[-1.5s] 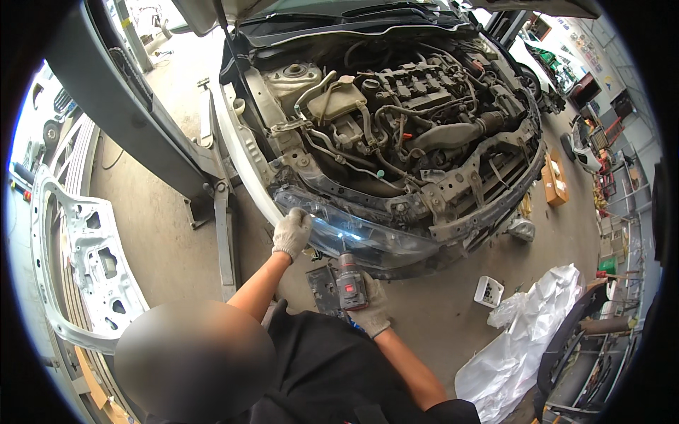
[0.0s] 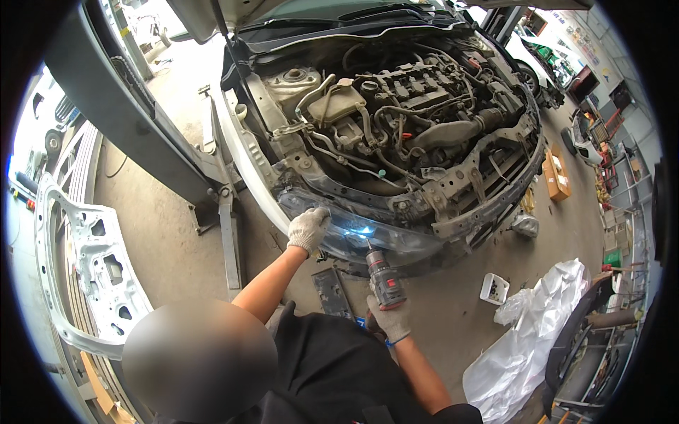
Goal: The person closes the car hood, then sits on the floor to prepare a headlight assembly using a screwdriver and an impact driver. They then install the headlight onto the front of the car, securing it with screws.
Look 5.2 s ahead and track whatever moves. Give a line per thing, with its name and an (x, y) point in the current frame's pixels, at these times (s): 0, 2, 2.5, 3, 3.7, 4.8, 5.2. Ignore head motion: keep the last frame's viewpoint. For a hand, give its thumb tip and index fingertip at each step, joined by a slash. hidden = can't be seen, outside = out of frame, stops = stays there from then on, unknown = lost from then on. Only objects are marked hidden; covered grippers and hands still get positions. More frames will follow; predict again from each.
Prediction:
red and black cordless impact driver: (386, 286) (408, 286) (461, 209) (452, 198) (460, 204) stops
small metal screw clip: hidden (351, 235) (337, 235) (333, 247) (349, 246) (370, 273) (381, 282)
left hand: (329, 218)/(325, 215) (344, 234)/(355, 236) (332, 237)/(343, 230) (326, 247)/(335, 238) (328, 230)/(358, 237) (361, 259)/(367, 255) (364, 264)/(367, 257)
right hand: (370, 298)/(372, 281) (391, 298)/(393, 283) (459, 222)/(477, 204) (458, 210)/(468, 186) (351, 265)/(352, 258) (379, 282)/(376, 281) (385, 283)/(380, 286)

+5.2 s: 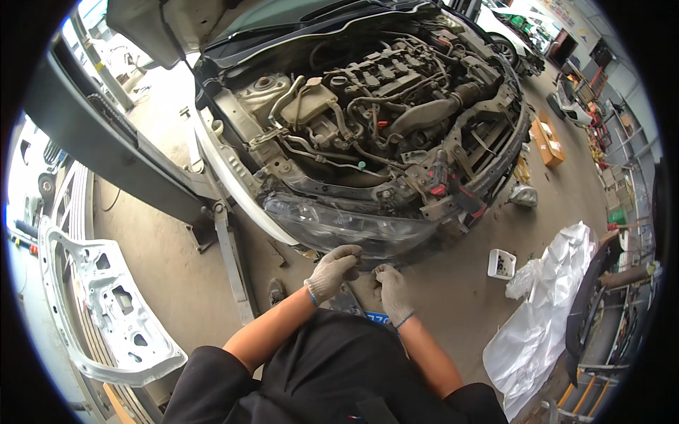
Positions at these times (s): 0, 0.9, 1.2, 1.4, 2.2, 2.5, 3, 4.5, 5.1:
small metal screw clip: (376, 273) (377, 261) (378, 256) (377, 255) (376, 248) (376, 243) hidden hidden (549, 169)
left hand: (355, 258)/(359, 250) (363, 262)/(366, 253) (364, 262)/(367, 256) (365, 262)/(367, 255) (365, 260)/(371, 249) (360, 260)/(366, 251) (369, 258)/(372, 257) (560, 209)/(554, 211) (548, 168)/(548, 172)
right hand: (380, 275)/(376, 278) (394, 275)/(389, 275) (386, 262)/(381, 262) (373, 266)/(371, 266) (379, 254)/(374, 256) (383, 245)/(375, 249) (389, 258)/(382, 264) (557, 213)/(553, 213) (554, 170)/(551, 174)

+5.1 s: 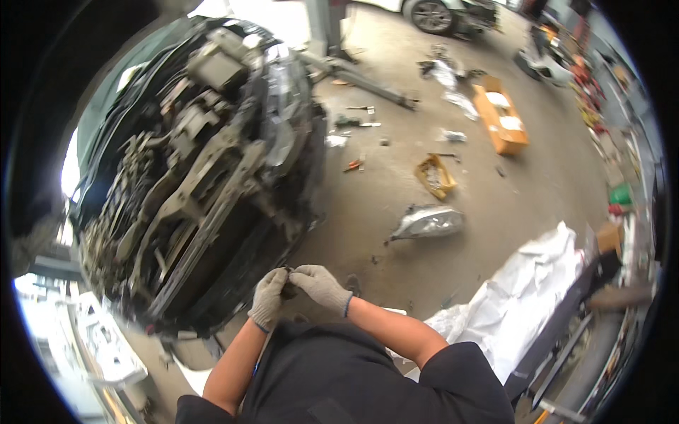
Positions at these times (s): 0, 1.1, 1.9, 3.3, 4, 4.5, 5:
small metal screw clip: (289, 271) (177, 382) (143, 320) (145, 317) (138, 326) stops
left hand: (285, 271)/(295, 272) (177, 390)/(179, 383) (135, 337)/(141, 334) (137, 327)/(143, 323) (115, 308)/(119, 304) (108, 289)/(109, 283) (105, 294)/(106, 288)
right hand: (295, 275)/(291, 281) (179, 381)/(183, 386) (144, 322)/(146, 326) (146, 319)/(148, 322) (139, 328)/(141, 332) (143, 336)/(144, 339) (143, 335)/(145, 340)

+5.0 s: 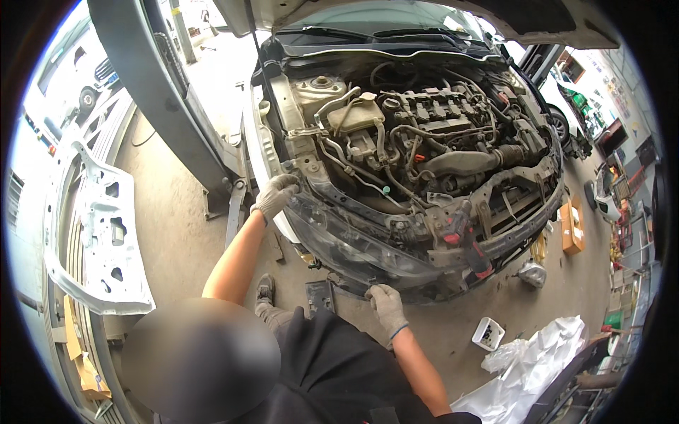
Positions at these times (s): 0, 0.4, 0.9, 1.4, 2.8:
small metal screw clip: (374, 274) (375, 276) (377, 272) (384, 275) (388, 284)
left hand: (295, 188)/(295, 180) (330, 221)/(335, 214) (362, 269)/(367, 247) (370, 266)/(364, 261) (387, 261)/(381, 261)
right hand: (373, 287)/(368, 295) (375, 282)/(369, 289) (378, 279)/(373, 284) (384, 282)/(377, 288) (390, 291)/(384, 297)

